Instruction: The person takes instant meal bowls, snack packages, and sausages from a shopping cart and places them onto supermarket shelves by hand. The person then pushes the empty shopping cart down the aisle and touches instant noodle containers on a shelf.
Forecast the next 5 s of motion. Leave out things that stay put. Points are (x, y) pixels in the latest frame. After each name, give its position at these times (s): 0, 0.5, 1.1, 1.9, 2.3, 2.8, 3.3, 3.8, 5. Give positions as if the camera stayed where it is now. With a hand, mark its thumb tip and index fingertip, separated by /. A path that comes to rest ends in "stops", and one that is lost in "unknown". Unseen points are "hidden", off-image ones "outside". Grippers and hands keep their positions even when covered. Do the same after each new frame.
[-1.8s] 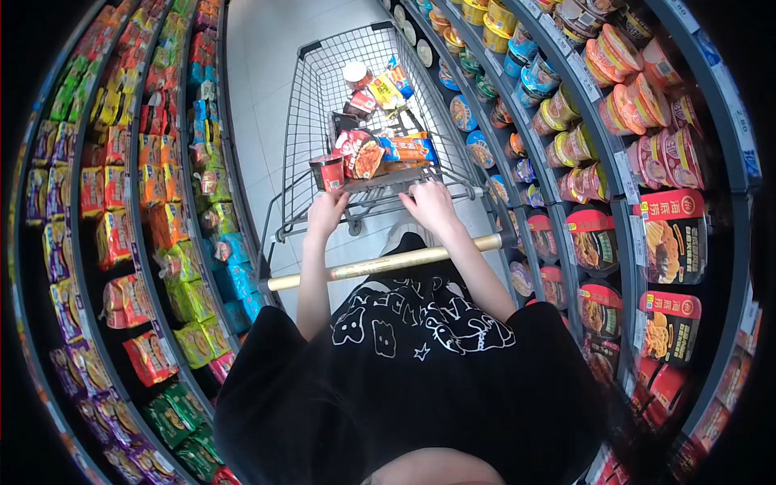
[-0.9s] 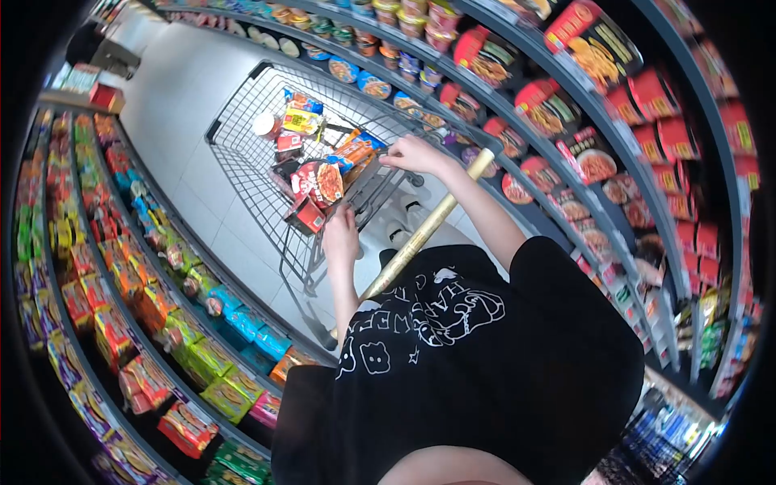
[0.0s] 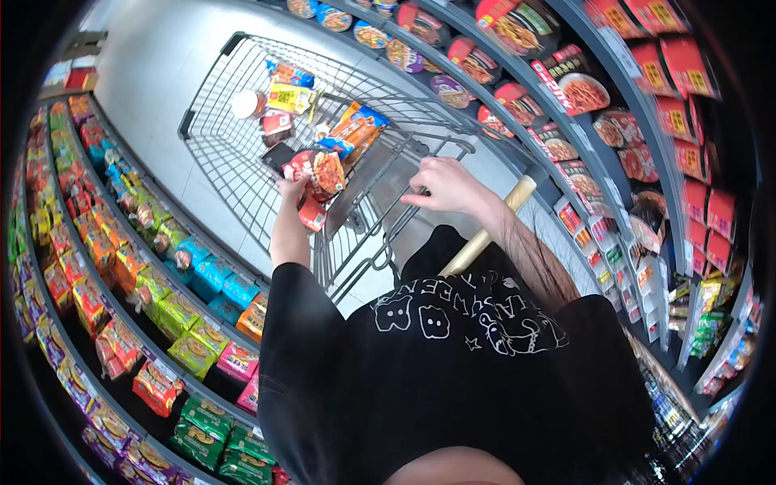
wire shopping cart: (321, 152) (378, 171) (399, 189) (399, 189) (407, 189) (404, 194) (406, 196) (402, 199) (428, 244)
dark red instant meal box: (316, 172) (349, 174) (428, 200) (660, 245) (641, 173) (623, 152) (621, 156) stops
left hand: (308, 176)/(280, 182) (335, 181)/(319, 185) (405, 204)/(401, 200) (618, 276)/(623, 264) (585, 250)/(587, 233) (580, 252)/(574, 236) (576, 255)/(571, 238) (573, 257)/(567, 240) (587, 291)/(581, 267)
right hand: (408, 199)/(426, 193) (446, 225)/(466, 214) (479, 228)/(482, 193) (649, 274)/(673, 256) (646, 185)/(661, 177) (628, 167)/(641, 156) (626, 170)/(642, 162) (623, 174)/(639, 165) (618, 245)/(626, 231)

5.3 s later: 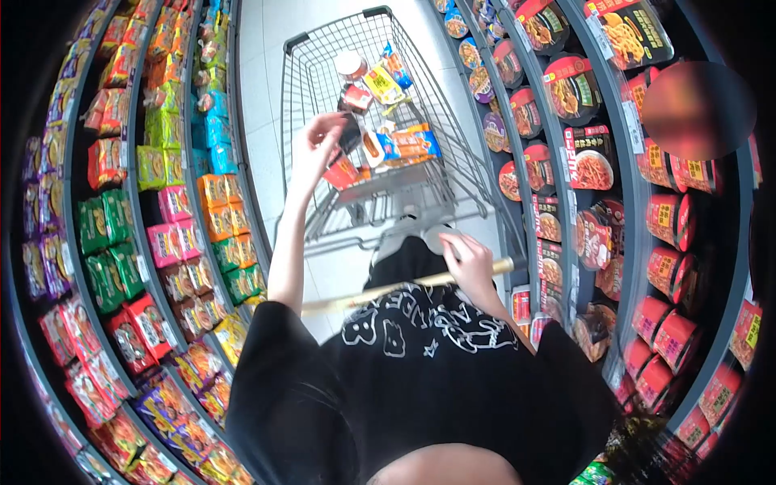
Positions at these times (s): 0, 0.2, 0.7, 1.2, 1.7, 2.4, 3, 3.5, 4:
wire shopping cart: (370, 139) (370, 129) (373, 110) (375, 103) (375, 103) (375, 103) (375, 103) (380, 108) (384, 121)
pink and black claypot rice box: (346, 131) (342, 125) (343, 116) (389, 87) (474, 219) (550, 322) (590, 313) (600, 295) (595, 292)
left hand: (339, 128)/(341, 118) (330, 113)/(323, 116) (343, 121)/(334, 127) (368, 110)/(358, 109) (490, 261)/(484, 259) (504, 268)/(507, 237) (535, 268)/(556, 242) (505, 243)/(520, 234) (502, 244)/(515, 239)
right hand: (449, 244)/(447, 238) (452, 235)/(451, 228) (458, 209)/(456, 197) (456, 163)/(489, 140) (514, 256)/(521, 214) (576, 374)/(589, 311) (566, 332)/(613, 314) (588, 297)/(618, 285) (596, 288)/(618, 278)

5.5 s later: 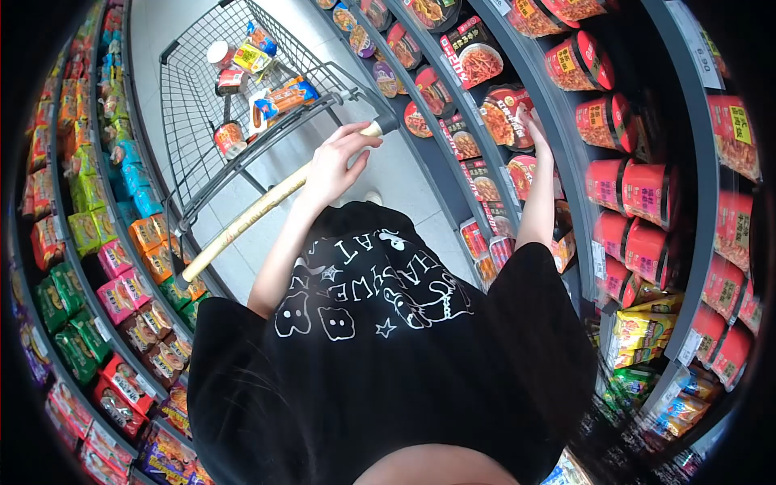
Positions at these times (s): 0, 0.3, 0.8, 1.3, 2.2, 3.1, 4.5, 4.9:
wire shopping cart: (255, 109) (253, 109) (256, 105) (247, 106) (244, 107) (230, 120) (250, 97) (247, 84)
red instant rice cup: (230, 139) (230, 139) (230, 139) (230, 139) (230, 139) (230, 139) (243, 151) (237, 98)
left hand: (365, 154)/(375, 145) (364, 154)/(377, 143) (365, 150)/(379, 142) (362, 155)/(377, 142) (360, 155)/(374, 140) (287, 183)/(293, 158) (254, 150)/(225, 137) (244, 100)/(221, 89)
right hand: (517, 123)/(536, 119) (509, 117)/(529, 115) (517, 114)/(535, 119) (510, 113)/(539, 105) (508, 123)/(526, 116) (451, 110)/(480, 90) (278, 165)/(275, 139) (256, 135)/(271, 92)

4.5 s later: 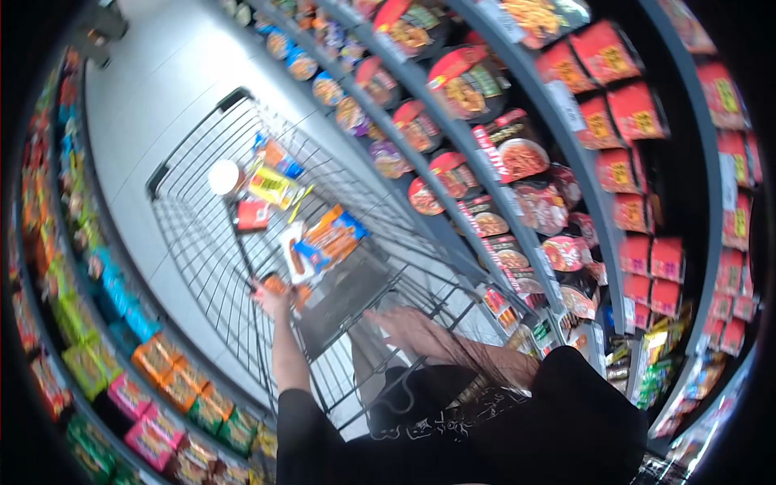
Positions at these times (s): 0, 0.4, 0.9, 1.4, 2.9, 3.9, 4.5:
wire shopping cart: (303, 249) (324, 254) (324, 254) (354, 271) (367, 368) (252, 248) (312, 342)
red instant rice cup: (276, 289) (275, 243) (596, 276) (688, 191) (667, 177) stops
red instant rice cup: (252, 215) (252, 215) (252, 215) (252, 215) (252, 215) (246, 222) (360, 291)
left hand: (292, 287)/(251, 277) (294, 252)/(250, 235) (533, 330)/(532, 281) (478, 323)/(495, 293) (429, 381)/(414, 346) (260, 229)/(223, 222) (372, 387)/(276, 275)
right hand: (386, 341)/(371, 311) (382, 337)/(381, 274) (599, 323)/(628, 265) (695, 197)/(705, 198) (579, 315)/(601, 287) (381, 355)/(366, 335) (467, 336)/(423, 272)

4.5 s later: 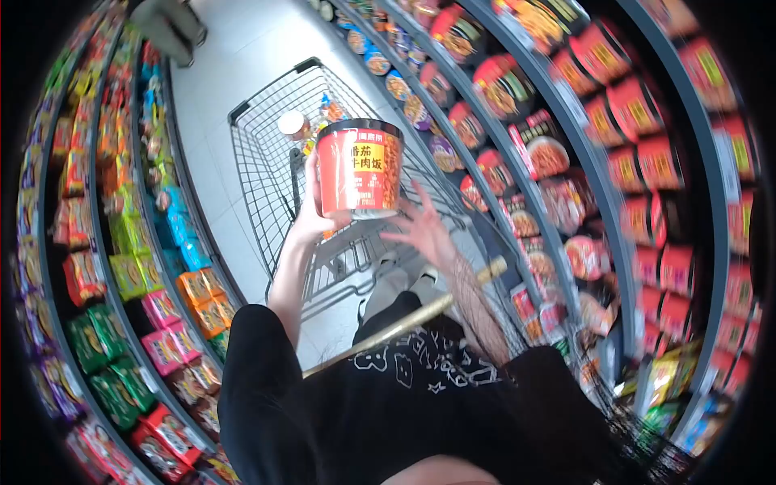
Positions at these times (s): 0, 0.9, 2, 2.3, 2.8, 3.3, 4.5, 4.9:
wire shopping cart: (321, 182) (371, 199) (327, 219) (307, 167) (315, 141) (324, 133) (456, 190) (451, 192)
red instant rice cup: (359, 169) (689, 230) (679, 213) stops
red instant rice cup: (293, 125) (293, 125) (293, 125) (293, 125) (297, 115) (281, 129) (663, 323) (680, 338)
left hand: (347, 221)/(315, 146) (441, 269)/(446, 242) (419, 286)/(425, 245) (305, 162)/(291, 139) (306, 124)/(291, 106) (272, 131)/(266, 143) (479, 239)/(482, 216) (478, 235)/(483, 216)
right hand: (420, 211)/(409, 181) (677, 231)/(708, 257) (524, 233)/(559, 211) (356, 274)/(348, 255) (350, 266)/(348, 254) (350, 263)/(348, 252) (660, 327)/(670, 355) (676, 335)/(684, 368)

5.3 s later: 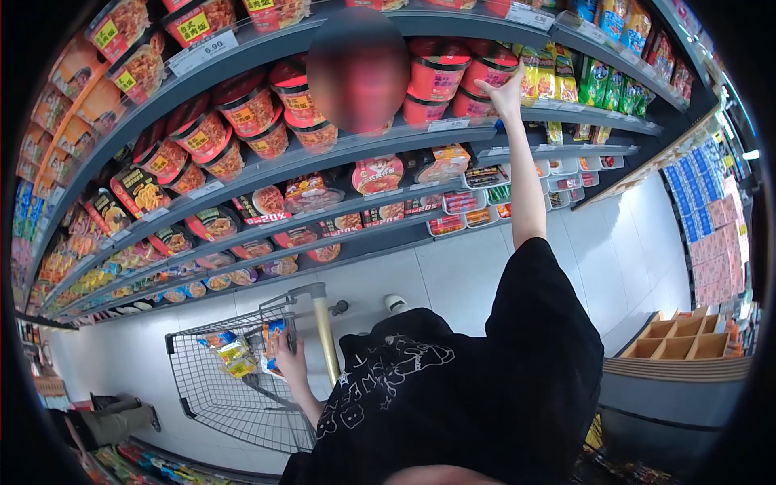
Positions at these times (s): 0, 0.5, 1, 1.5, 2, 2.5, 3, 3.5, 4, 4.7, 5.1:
wire shopping cart: (245, 370) (246, 379) (259, 416) (242, 412) (226, 390) (230, 390) (288, 400) (388, 383) (482, 360) (603, 304) (603, 304)
red instant rice cup: (491, 69) (442, 82) (507, 82) stops
blue and orange sausage pack: (274, 341) (274, 341) (274, 341) (274, 341) (283, 353) (284, 353) (315, 370) (383, 415) (458, 397) (609, 318) (623, 241)
left hand: (299, 341)/(287, 329) (299, 349)/(286, 338) (311, 371)/(291, 359) (261, 393)/(263, 392) (282, 373)/(290, 369) (294, 369)/(296, 371) (319, 396)/(319, 394) (382, 426)/(381, 424) (457, 408)/(458, 409) (630, 326)/(630, 325) (658, 247)/(658, 243)
right hand: (474, 82)/(521, 62) (425, 104)/(462, 86) (428, 143)/(469, 128) (328, 407)/(307, 403) (301, 397)/(301, 392) (303, 394)/(305, 392) (355, 398)/(354, 397) (447, 372)/(445, 372) (514, 334)/(510, 331) (598, 311)/(589, 276) (634, 237)/(639, 221)

